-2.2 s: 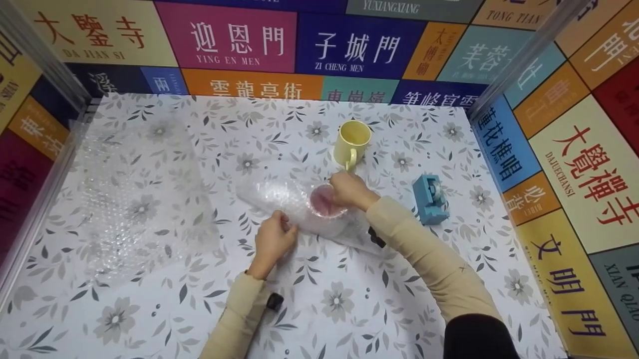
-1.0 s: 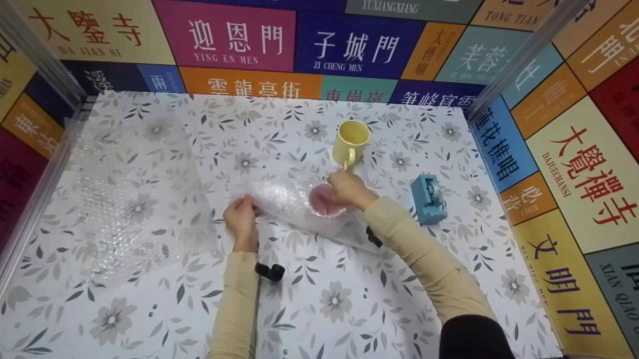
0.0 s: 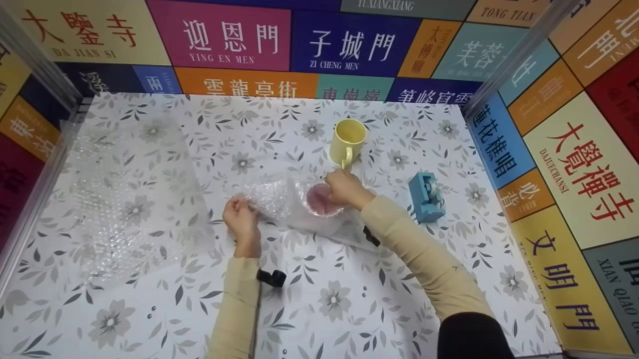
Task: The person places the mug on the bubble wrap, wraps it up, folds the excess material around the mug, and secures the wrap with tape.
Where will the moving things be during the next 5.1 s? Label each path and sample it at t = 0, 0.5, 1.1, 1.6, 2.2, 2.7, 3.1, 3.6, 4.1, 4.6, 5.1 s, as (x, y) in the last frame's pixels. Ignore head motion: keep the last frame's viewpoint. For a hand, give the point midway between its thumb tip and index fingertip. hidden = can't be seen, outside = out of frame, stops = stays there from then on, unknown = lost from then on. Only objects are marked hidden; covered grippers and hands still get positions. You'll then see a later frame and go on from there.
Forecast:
bubble wrap sheet: (303, 206) (308, 205) (320, 209) (327, 212) (334, 215) (330, 215) (330, 216) (331, 216) (336, 216) (344, 218) (346, 220)
left hand: (253, 194) (261, 188) (287, 185) (307, 186) (316, 190) (314, 190) (313, 191) (313, 190) (315, 190) (324, 196) (325, 198)
right hand: (339, 189) (338, 188) (338, 188) (338, 188) (333, 194) (336, 187) (335, 187) (339, 185) (339, 182) (372, 195) (397, 214)

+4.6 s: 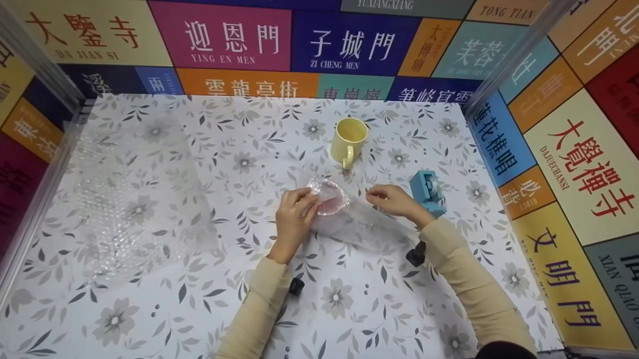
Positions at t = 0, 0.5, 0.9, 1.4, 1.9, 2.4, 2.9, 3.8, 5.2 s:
bubble wrap sheet: (345, 216) (348, 218) (350, 218) (350, 219) (350, 215) (345, 211) (341, 210) (335, 212) (333, 209)
right hand: (373, 193) (398, 212) (406, 224) (409, 221) (413, 206) (404, 196) (383, 193) (351, 193) (352, 189)

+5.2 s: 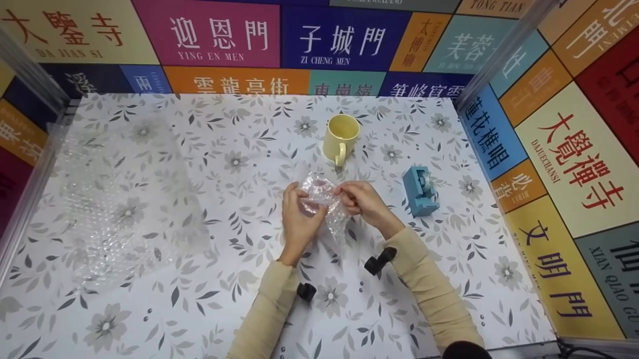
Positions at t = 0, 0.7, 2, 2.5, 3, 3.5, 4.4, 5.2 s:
piece of clear tape: hidden hidden (430, 197) (431, 200) (432, 207) (429, 214) stops
right hand: (345, 187) (400, 211) (437, 194) (442, 193) (446, 201) (443, 209) (436, 216) (438, 217)

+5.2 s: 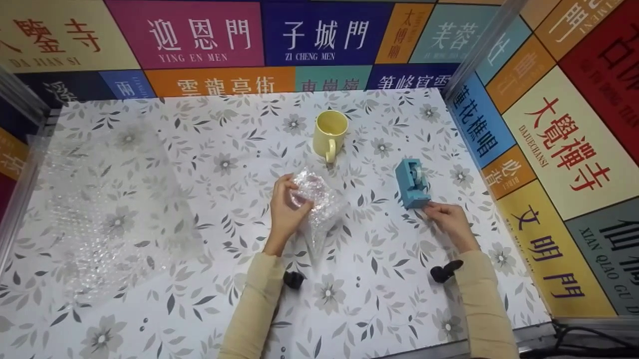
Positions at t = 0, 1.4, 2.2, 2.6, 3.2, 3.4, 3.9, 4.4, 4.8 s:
piece of clear tape: (420, 206) (407, 207) (347, 186) (316, 180) (309, 182) (309, 181) (309, 178) (304, 176) (304, 176)
right hand: (431, 208) (413, 201) (356, 190) (326, 186) (317, 182) (317, 181) (316, 172) (311, 168) (309, 166)

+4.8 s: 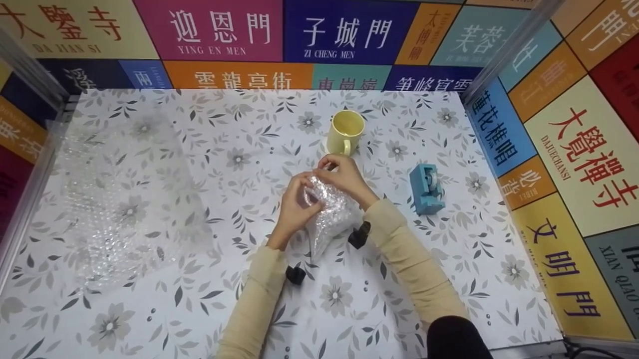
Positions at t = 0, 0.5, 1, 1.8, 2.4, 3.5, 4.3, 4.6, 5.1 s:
pink mug: (323, 195) (323, 194) (323, 195) (323, 195) (324, 199) (303, 174) (271, 135) stops
bubble wrap sheet: (329, 206) (329, 205) (328, 206) (328, 206) (327, 206) (304, 181) (271, 139) (273, 137) (276, 137)
left hand: (324, 191) (324, 192) (324, 191) (325, 192) (301, 191) (284, 160) (265, 120) (266, 119) (269, 115)
right hand: (324, 167) (339, 174) (331, 183) (333, 183) (349, 176) (325, 149) (300, 115) stops

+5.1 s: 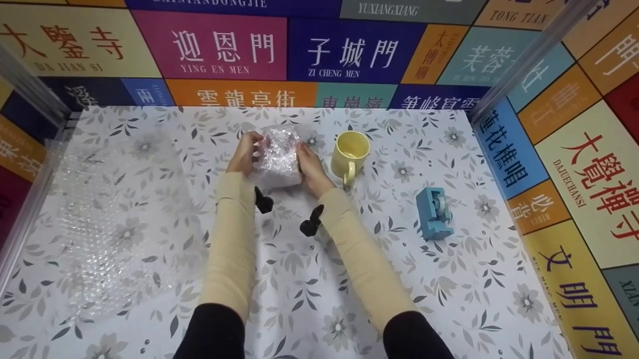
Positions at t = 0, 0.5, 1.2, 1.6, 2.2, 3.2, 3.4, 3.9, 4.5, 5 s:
bubble wrap sheet: (126, 220) (126, 220) (126, 220) (126, 220) (126, 220) (126, 220) (126, 220) (127, 223) (140, 234) (187, 245)
left hand: (272, 136) (259, 134) (262, 161) (272, 207) (273, 241) (190, 251) (210, 252) (200, 256) (199, 268) (234, 283)
right hand: (308, 138) (312, 145) (323, 170) (341, 204) (354, 232) (355, 235) (355, 234) (351, 239) stops

